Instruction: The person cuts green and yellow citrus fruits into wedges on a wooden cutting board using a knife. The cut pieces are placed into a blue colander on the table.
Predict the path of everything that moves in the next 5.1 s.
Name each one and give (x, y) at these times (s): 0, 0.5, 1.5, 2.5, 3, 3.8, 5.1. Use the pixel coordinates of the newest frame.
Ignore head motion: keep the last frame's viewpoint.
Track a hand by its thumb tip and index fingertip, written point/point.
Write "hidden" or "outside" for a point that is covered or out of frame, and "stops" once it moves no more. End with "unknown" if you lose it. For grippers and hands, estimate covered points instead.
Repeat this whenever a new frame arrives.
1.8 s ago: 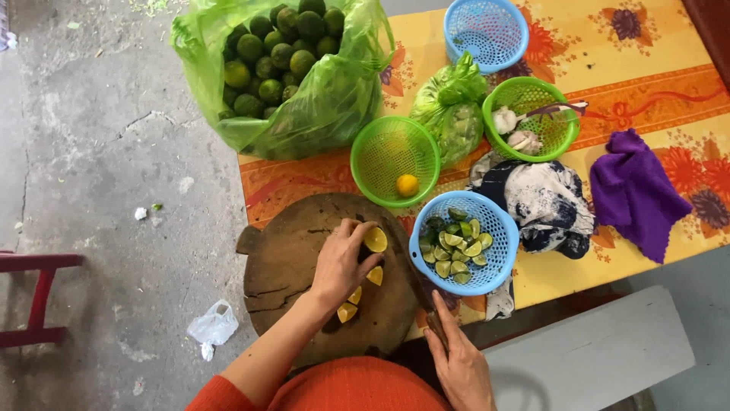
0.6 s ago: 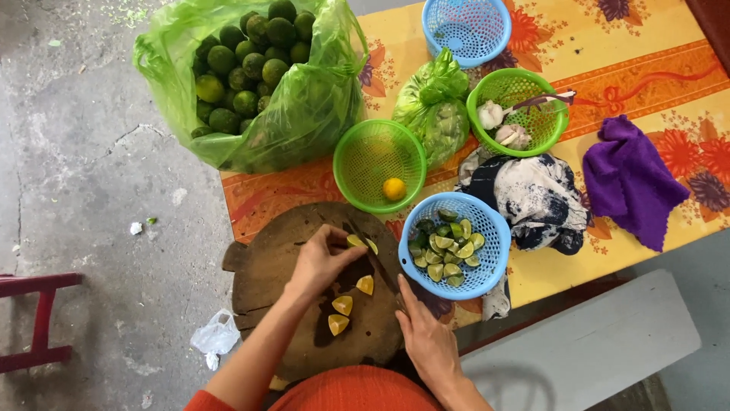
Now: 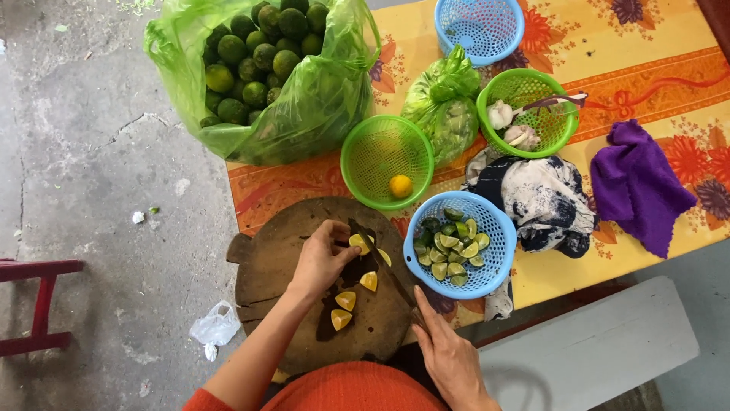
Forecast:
knife with wooden handle: (396, 282) (385, 277) (408, 305) (478, 273) (465, 275) (395, 283) (368, 273)
yellow citrus wedges: (362, 245) (359, 245) (348, 271) (440, 235) hidden hidden hidden
round yellow citrus fruit: (400, 185) (400, 185) (400, 185) (400, 185) (399, 200) (344, 259) (350, 256)
left hand: (359, 249)/(350, 234) (353, 251)/(340, 242) (344, 313)/(320, 248) (445, 245)/(447, 201) (394, 215)/(404, 186) (350, 270)/(343, 250) (351, 261)/(336, 255)
right hand: (414, 331)/(417, 290) (404, 321)/(403, 280) (410, 331)/(414, 292) (480, 333)/(501, 299) (464, 334)/(485, 291) (414, 341)/(417, 297) (388, 310)/(381, 273)

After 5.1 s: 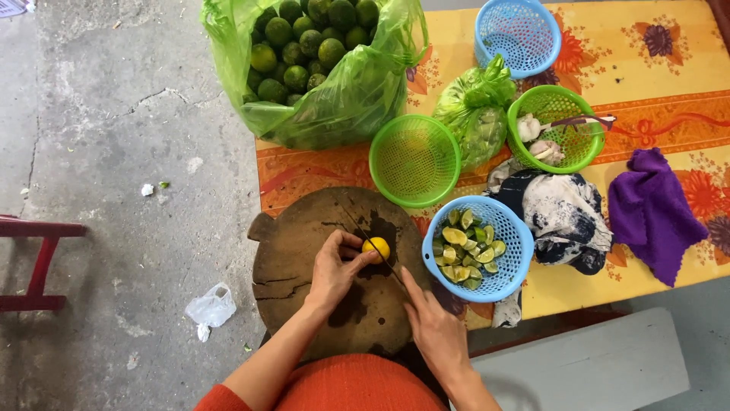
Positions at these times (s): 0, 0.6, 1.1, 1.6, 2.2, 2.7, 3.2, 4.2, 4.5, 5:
knife with wooden handle: (390, 268) (421, 306) (400, 303) (400, 301) (399, 302) (385, 291) (427, 290) (432, 291) (431, 324) (429, 315)
round yellow citrus fruit: (375, 249) (363, 268) (362, 264) (363, 263) (363, 264) (362, 263) (393, 247) (383, 250) (381, 255) (407, 257)
left hand: (376, 254)/(362, 247) (353, 269)/(350, 260) (364, 286)/(354, 258) (364, 282)/(355, 259) (364, 283)/(351, 262) (363, 279)/(346, 262) (399, 270)/(384, 235) (392, 269)/(377, 235) (369, 288)/(377, 230) (402, 281)/(416, 237)
right hand: (406, 307)/(404, 269) (452, 367)/(451, 327) (423, 358)/(422, 316) (425, 354)/(423, 313) (425, 355)/(421, 312) (404, 332)/(399, 294) (442, 344)/(447, 304) (444, 346)/(448, 309) (455, 391)/(459, 359) (433, 359)/(441, 327)

